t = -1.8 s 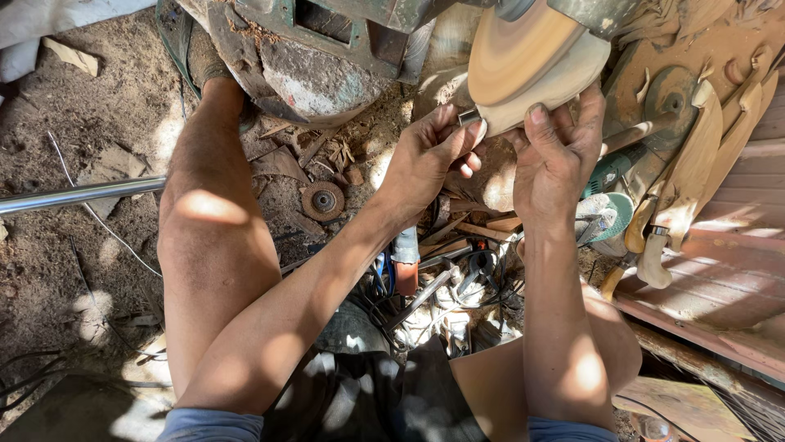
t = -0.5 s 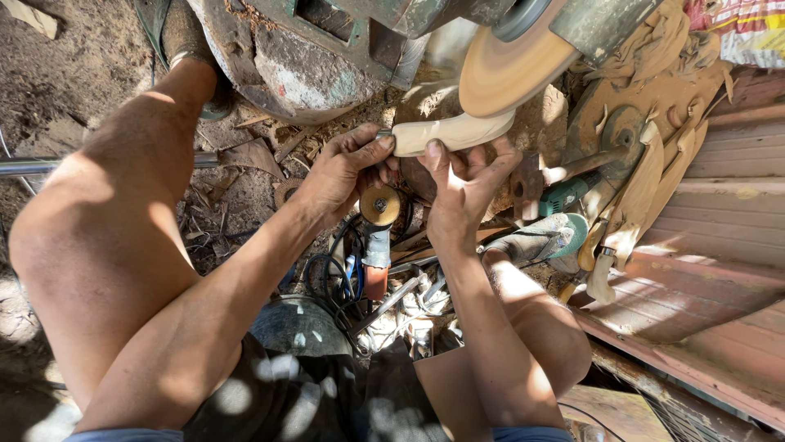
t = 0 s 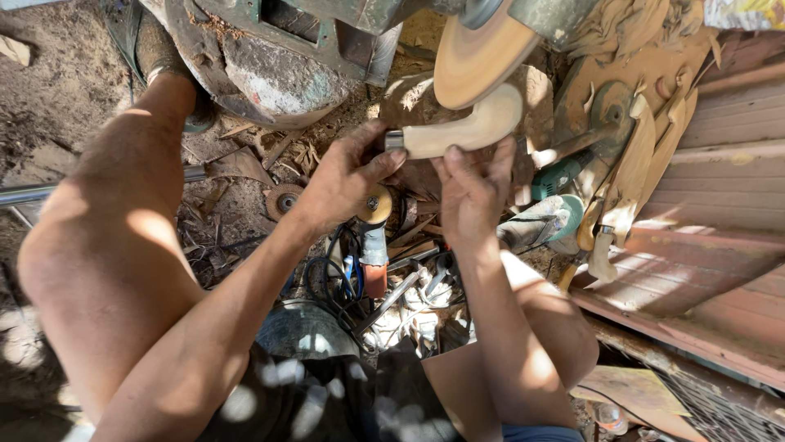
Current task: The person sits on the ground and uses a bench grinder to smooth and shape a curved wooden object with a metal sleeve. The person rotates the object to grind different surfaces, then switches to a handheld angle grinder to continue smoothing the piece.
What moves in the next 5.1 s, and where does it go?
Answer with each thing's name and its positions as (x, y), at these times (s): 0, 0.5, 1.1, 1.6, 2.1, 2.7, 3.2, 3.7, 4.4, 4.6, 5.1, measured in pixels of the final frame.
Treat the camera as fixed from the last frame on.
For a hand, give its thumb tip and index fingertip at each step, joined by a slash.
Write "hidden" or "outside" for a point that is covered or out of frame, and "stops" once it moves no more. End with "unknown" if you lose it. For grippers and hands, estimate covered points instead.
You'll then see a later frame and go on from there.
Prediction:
curved wooden handle with metal sleeve: (467, 131) (507, 105) (510, 99) (490, 107) (438, 119) (441, 131) (509, 116) (509, 101) (502, 101) (491, 104) (447, 115)
left hand: (396, 161)/(391, 143) (437, 137)/(445, 138) (443, 124)/(446, 140) (421, 134)/(430, 139) (373, 141)/(381, 145) (375, 162)/(383, 139) (439, 138)/(440, 123) (438, 123)/(443, 128) (424, 127)/(431, 123) (418, 127)/(423, 130) (378, 129)/(385, 135)
right hand: (456, 151)/(488, 115) (492, 131)/(528, 89) (501, 110)/(540, 77) (482, 116)/(527, 82) (422, 127)/(477, 103) (427, 153)/(458, 120) (493, 141)/(519, 109) (493, 123)/(524, 91) (483, 118)/(517, 92) (473, 121)/(509, 95) (432, 127)/(471, 104)

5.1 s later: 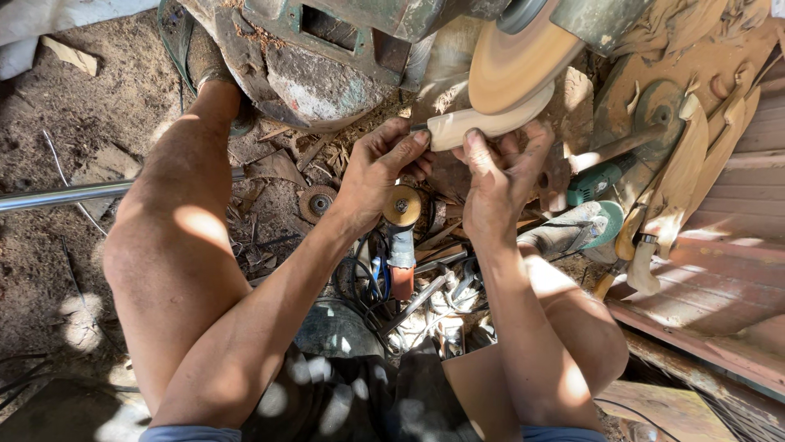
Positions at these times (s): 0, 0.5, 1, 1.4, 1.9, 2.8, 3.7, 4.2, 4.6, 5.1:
curved wooden handle with metal sleeve: (492, 123) (468, 134) (528, 131) (549, 112) (528, 129) (556, 118) (510, 118) (475, 121) (470, 142) (469, 144)
left hand: (421, 136)/(427, 143) (400, 140)/(410, 139) (456, 158)/(444, 132) (467, 134)/(476, 138) (447, 143)/(458, 146) (479, 146)/(479, 140) (433, 133)/(438, 139) (405, 122)/(409, 131) (401, 130)/(408, 131) (421, 136)/(408, 114)
right hand: (477, 134)/(518, 111) (446, 150)/(483, 138) (513, 150)/(550, 108) (536, 130)/(578, 90) (512, 143)/(563, 107) (543, 138)/(584, 95) (497, 131)/(549, 102) (458, 131)/(502, 118) (451, 154)/(489, 140) (491, 168)/(519, 119)

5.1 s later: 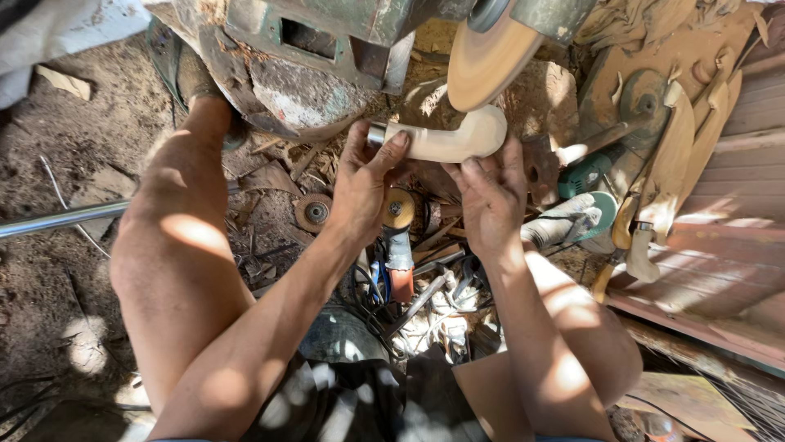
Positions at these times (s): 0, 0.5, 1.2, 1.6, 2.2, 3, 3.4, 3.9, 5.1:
curved wooden handle with metal sleeve: (446, 144) (451, 131) (428, 141) (435, 143) (434, 139) (447, 134) (440, 130) (430, 141) (432, 148)
left hand: (399, 140)/(386, 120) (407, 122)/(396, 113) (390, 129)/(364, 104) (408, 135)/(381, 109) (400, 125)/(364, 107) (411, 133)/(411, 123) (403, 119)/(414, 122) (394, 128)/(395, 123) (398, 131)/(403, 128)
right hand: (470, 164)/(493, 115) (476, 139)/(499, 94) (451, 161)/(477, 115) (470, 154)/(479, 113) (462, 154)/(479, 115) (481, 143)/(492, 101) (475, 135)/(491, 103) (460, 156)/(481, 122) (457, 170)/(484, 139)

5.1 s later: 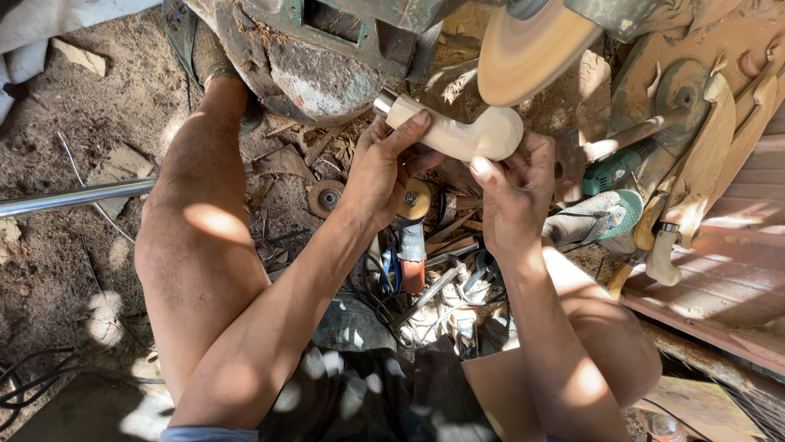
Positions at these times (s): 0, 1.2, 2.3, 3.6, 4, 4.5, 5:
curved wooden handle with metal sleeve: (455, 136) (449, 137) (457, 126) (466, 124) (463, 142) (478, 127) (477, 123)
left hand: (420, 118)/(424, 114) (417, 122)/(418, 114) (421, 114)/(420, 113) (422, 110)/(446, 119) (424, 129)/(427, 120) (440, 124)/(446, 120) (437, 117)/(458, 123)
right hand: (481, 161)/(510, 129) (483, 151)/(509, 126) (493, 140)/(513, 110) (485, 135)/(523, 94) (486, 166)/(516, 116) (512, 135)/(531, 86) (515, 121)/(539, 91)

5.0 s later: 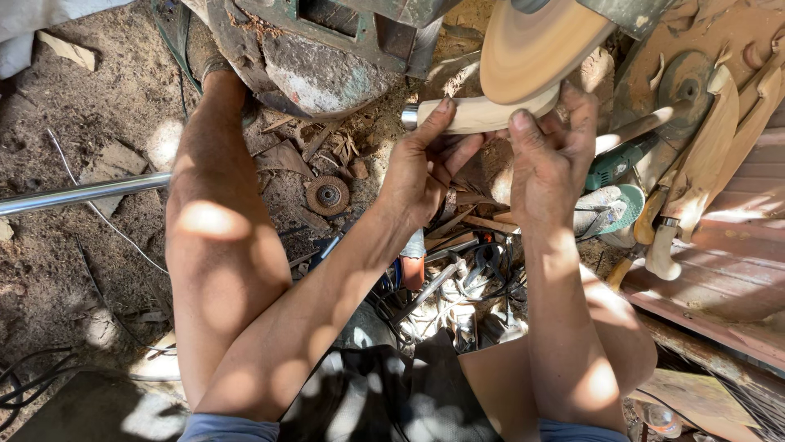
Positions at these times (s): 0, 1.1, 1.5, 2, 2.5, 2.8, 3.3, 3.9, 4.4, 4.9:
curved wooden handle with metal sleeve: (485, 115) (518, 107) (482, 112) (538, 104) (539, 102) (487, 112) (466, 139) (511, 151) (516, 149) (519, 126)
left hand: (444, 109)/(465, 116) (431, 111)/(445, 112) (403, 111)/(424, 113) (456, 122)/(466, 114) (451, 116)/(464, 111) (410, 121)/(428, 114) (393, 128)/(404, 108) (478, 212)/(468, 179) (477, 225)/(488, 193) (483, 203)/(472, 153)
right hand: (524, 114)/(550, 83) (553, 108)/(573, 63) (516, 116)/(547, 75) (558, 114)/(597, 57) (556, 105)/(606, 49) (492, 119)/(561, 65) (480, 163)/(536, 120) (537, 158)/(549, 103) (536, 154)/(543, 105) (543, 135)/(590, 86)

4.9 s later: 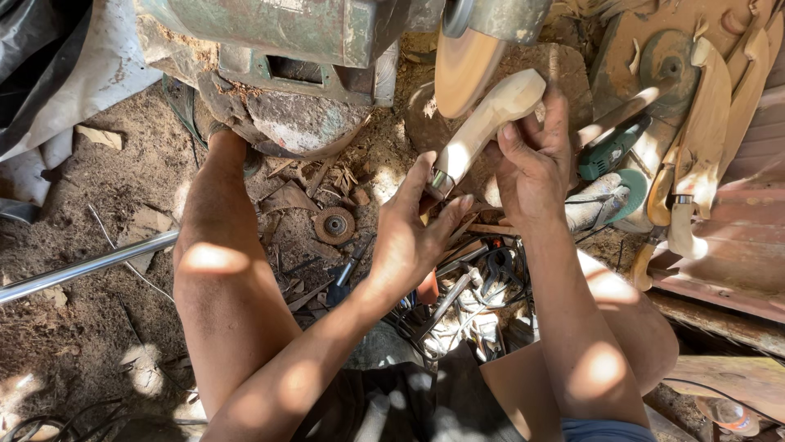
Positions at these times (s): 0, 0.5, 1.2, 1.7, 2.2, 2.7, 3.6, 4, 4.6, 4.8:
curved wooden handle with metal sleeve: (482, 125) (470, 129) (451, 142) (444, 135) (447, 138) (439, 141) (437, 139) (429, 145) (453, 140) (442, 136)
left hand: (463, 204)/(442, 158) (449, 195)/(443, 164) (431, 200)/(417, 177) (417, 185)/(409, 165) (420, 181)/(410, 165) (408, 173)/(400, 155) (392, 157)/(392, 146) (384, 158)/(382, 154) (415, 168)/(412, 160) (397, 143)/(394, 135)
right hand: (506, 128)/(547, 73) (493, 124)/(509, 71) (471, 140)/(478, 98) (473, 131)/(483, 93) (476, 133)/(483, 98) (469, 138)/(476, 110) (473, 134)/(487, 111) (465, 148)/(478, 134) (483, 133)/(495, 84) (478, 135)/(490, 99)

